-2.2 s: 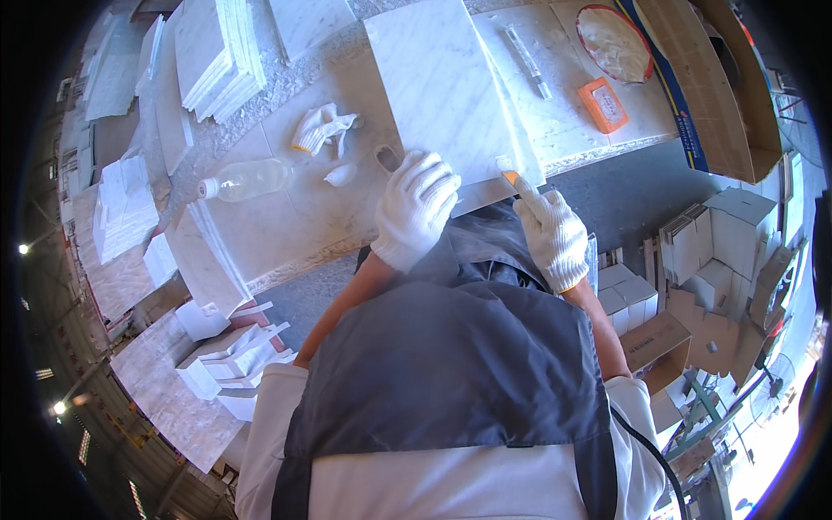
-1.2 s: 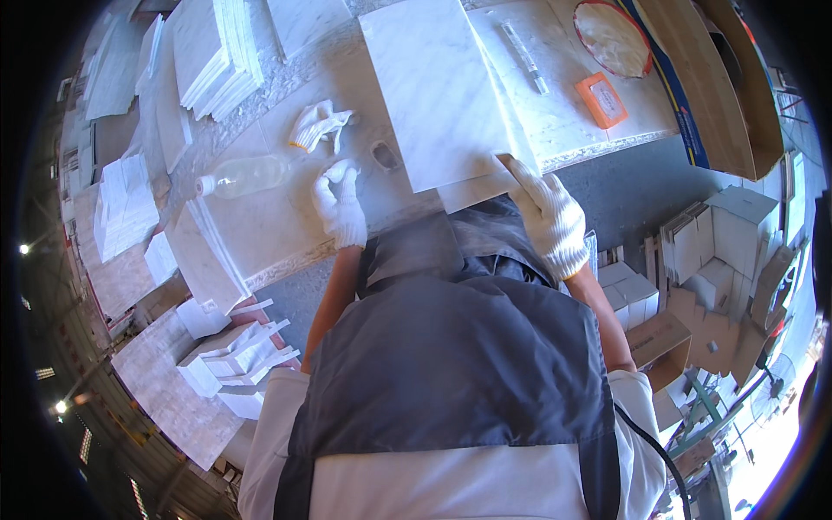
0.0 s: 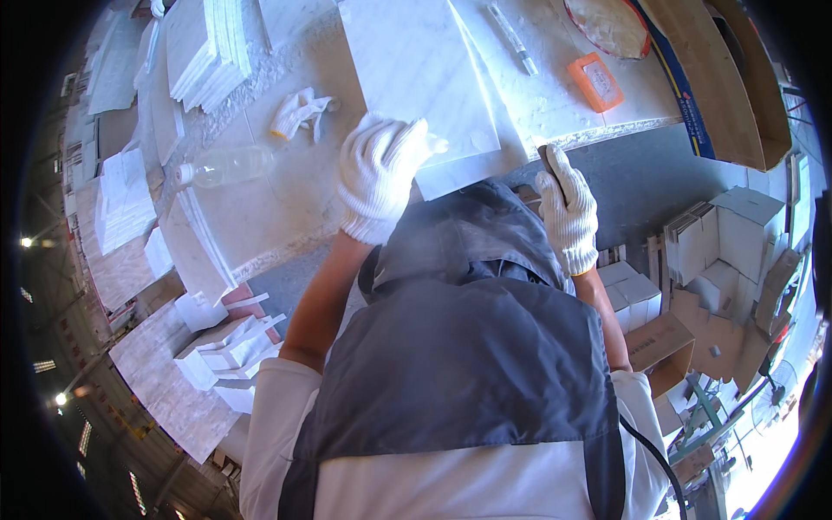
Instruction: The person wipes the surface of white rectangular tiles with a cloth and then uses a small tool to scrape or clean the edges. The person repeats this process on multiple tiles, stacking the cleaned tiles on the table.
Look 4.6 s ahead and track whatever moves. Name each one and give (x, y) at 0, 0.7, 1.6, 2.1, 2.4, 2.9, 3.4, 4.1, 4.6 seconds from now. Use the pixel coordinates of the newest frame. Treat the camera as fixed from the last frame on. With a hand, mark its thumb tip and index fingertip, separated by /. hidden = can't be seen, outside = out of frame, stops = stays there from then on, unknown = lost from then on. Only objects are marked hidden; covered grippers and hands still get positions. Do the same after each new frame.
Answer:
small white glue bottle: (429, 144) (437, 134) (441, 136) (441, 135) (443, 131) (441, 130) (443, 129) (446, 131) (401, 123)
left hand: (420, 150)/(418, 125) (419, 126)/(423, 114) (422, 127)/(432, 118) (425, 127)/(435, 116) (423, 129)/(440, 115) (419, 127)/(437, 112) (423, 131)/(439, 114) (425, 135)/(442, 118) (392, 128)/(385, 110)
right hand: (542, 180)/(547, 154) (545, 195)/(552, 172) (550, 197)/(560, 174) (549, 197)/(556, 177) (550, 196)/(557, 176) (548, 197)/(554, 176) (549, 198)/(555, 177) (550, 199)/(556, 179) (557, 200)/(561, 177)

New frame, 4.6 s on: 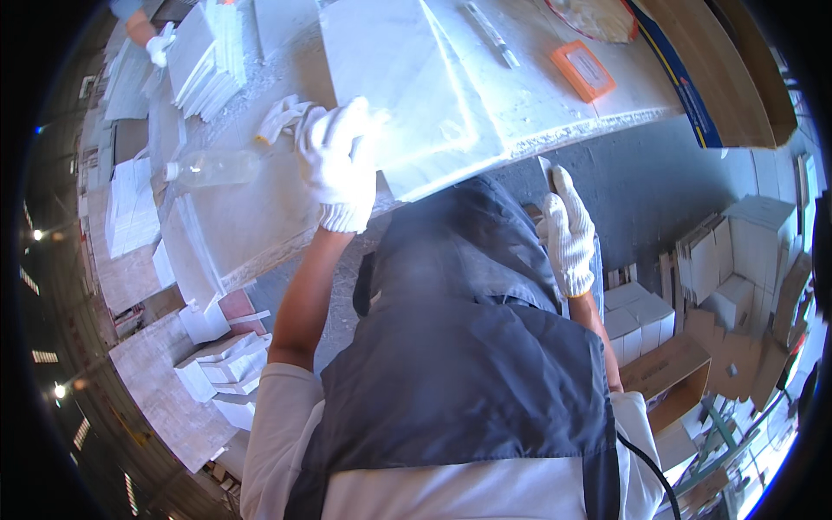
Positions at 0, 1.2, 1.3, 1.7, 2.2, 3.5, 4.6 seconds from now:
small metal scraper blade: (546, 170) (376, 89) (368, 90) (367, 98) (406, 61) hidden hidden
small white glue bottle: (374, 122) (280, 183) stops
left hand: (365, 127)/(355, 108) (322, 91)/(302, 52) (337, 61)/(316, 25) (342, 18)/(329, 0) (362, 46)/(352, 15) (393, 111)/(359, 102) (392, 108)/(354, 99)
right hand: (550, 202)/(554, 180) (393, 119)/(394, 105) (382, 114)/(385, 98) (378, 114)/(379, 100) (410, 79)/(412, 71) (332, 37)/(338, 17) (326, 45)/(326, 24)

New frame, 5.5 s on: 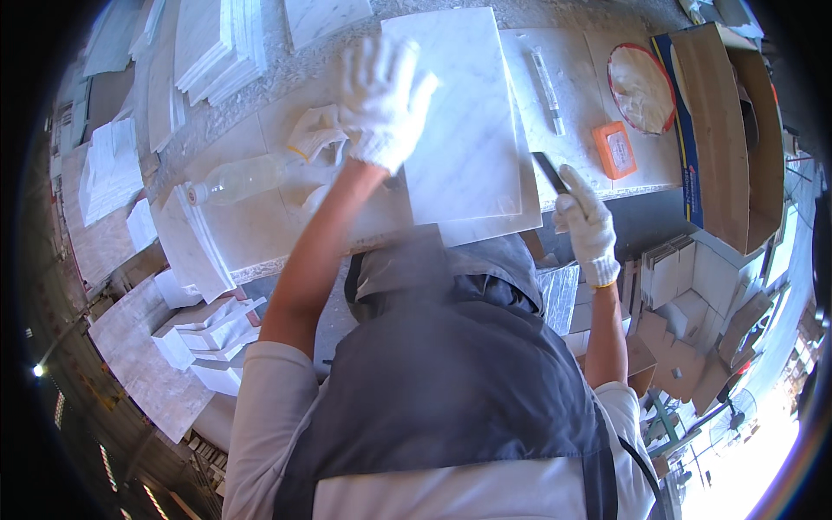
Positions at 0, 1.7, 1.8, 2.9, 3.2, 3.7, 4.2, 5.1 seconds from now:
white rectangular marble tile: (455, 112) (455, 112) (455, 112) (453, 122) (468, 116) (483, 110) stops
small metal scraper blade: (549, 172) (490, 176) (490, 176) (580, 189) (570, 185) (602, 180) (646, 145) (641, 109)
left hand: (434, 79)/(412, 46) (464, 122)/(461, 94) (464, 122)/(461, 94) (432, 158)/(410, 123) (500, 175)/(488, 132) (495, 218)/(490, 197) (556, 318)/(550, 282) (502, 285)/(485, 276)
right hand: (564, 195)/(560, 171) (531, 196)/(509, 176) (532, 191)/(510, 171) (573, 212)/(561, 203) (564, 206)/(553, 197) (598, 199)/(589, 196) (647, 164)/(652, 155) (647, 124)/(647, 118)

